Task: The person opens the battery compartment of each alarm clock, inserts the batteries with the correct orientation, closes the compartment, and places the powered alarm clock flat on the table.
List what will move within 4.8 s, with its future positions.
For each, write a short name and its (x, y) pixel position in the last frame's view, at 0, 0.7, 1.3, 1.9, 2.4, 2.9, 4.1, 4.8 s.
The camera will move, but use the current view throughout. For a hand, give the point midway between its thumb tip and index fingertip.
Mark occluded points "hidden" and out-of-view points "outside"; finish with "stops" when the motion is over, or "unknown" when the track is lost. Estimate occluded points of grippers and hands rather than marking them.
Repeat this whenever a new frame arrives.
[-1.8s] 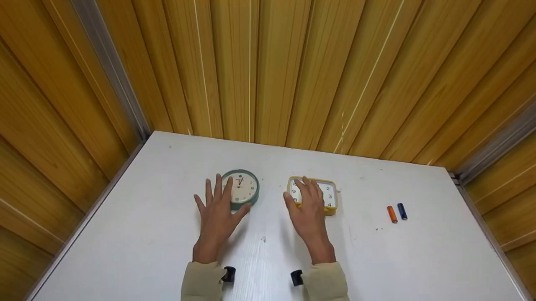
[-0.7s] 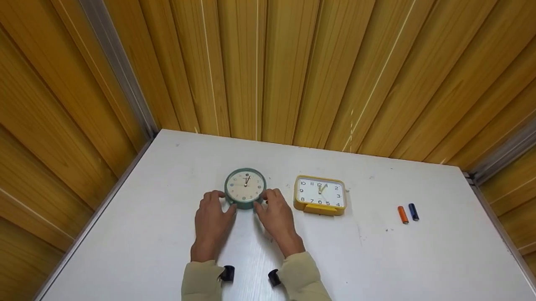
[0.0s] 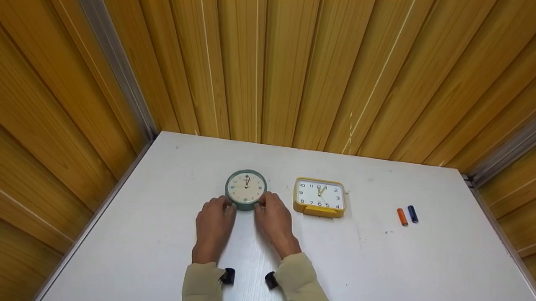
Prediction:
round green alarm clock: (246, 189) (247, 190) (254, 195) (265, 204) (276, 213) (280, 219) (310, 236) (314, 238)
left hand: (238, 208) (240, 207) (247, 213) (258, 225) (269, 234) (275, 242) (302, 260) (306, 264)
right hand: (261, 206) (264, 206) (272, 212) (286, 223) (296, 232) (302, 239) (330, 262) (335, 265)

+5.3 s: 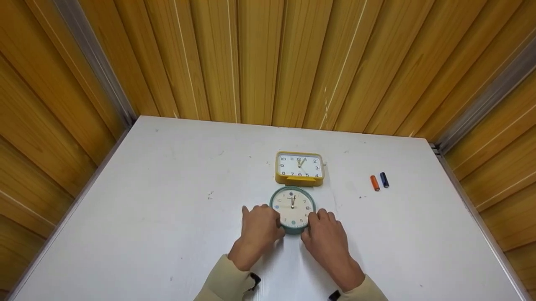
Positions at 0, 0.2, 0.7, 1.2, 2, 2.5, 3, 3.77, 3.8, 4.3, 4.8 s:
left hand: (283, 232) (284, 233) (282, 236) (275, 205) (275, 207) (279, 217) (281, 213) (287, 207) (287, 206) (288, 202) (284, 199)
right hand: (313, 230) (314, 231) (313, 233) (314, 232) (319, 226) (322, 221) (323, 219) (329, 217) stops

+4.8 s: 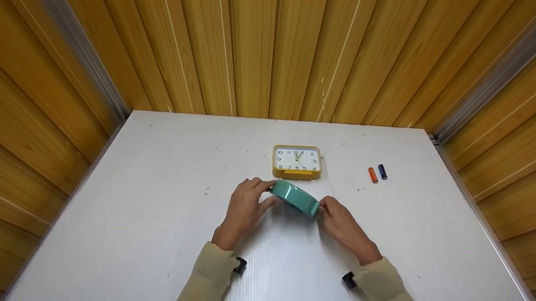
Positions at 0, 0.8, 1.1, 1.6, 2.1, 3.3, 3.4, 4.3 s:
round green alarm clock: (295, 197) (287, 196) (287, 196) (288, 195) (289, 195) (292, 198) (291, 199) (293, 208)
right hand: (325, 212) (315, 204) (312, 204) (313, 204) (313, 202) (316, 203) (316, 204) (316, 210)

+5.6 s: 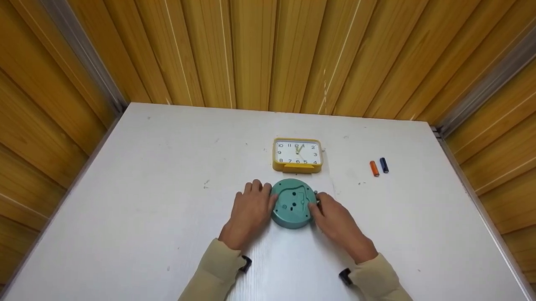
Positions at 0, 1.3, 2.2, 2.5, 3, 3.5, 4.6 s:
right hand: (317, 205) (317, 205) (316, 210) (306, 207) (306, 211) stops

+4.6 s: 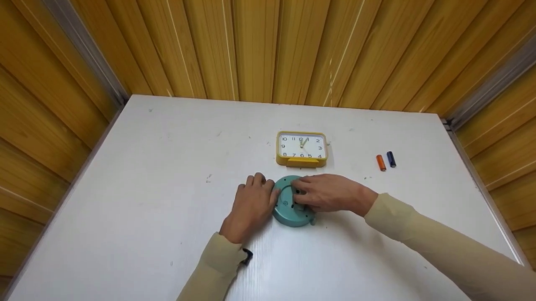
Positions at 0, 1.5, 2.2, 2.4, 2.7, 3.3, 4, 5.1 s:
green battery cover: hidden hidden hidden hidden (319, 180) (336, 171) (350, 169) (347, 175)
right hand: (306, 206) (312, 205) (314, 199) (319, 194) (333, 186) (349, 177) (363, 173) (360, 183)

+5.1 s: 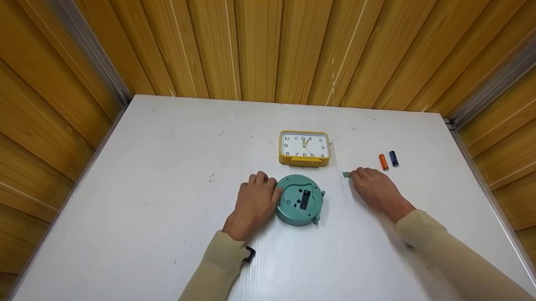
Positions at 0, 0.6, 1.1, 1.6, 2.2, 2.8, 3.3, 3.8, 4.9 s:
right hand: (362, 183) (361, 179) (368, 166) (391, 157) (398, 155) (392, 155) (390, 160) (388, 165) (386, 165)

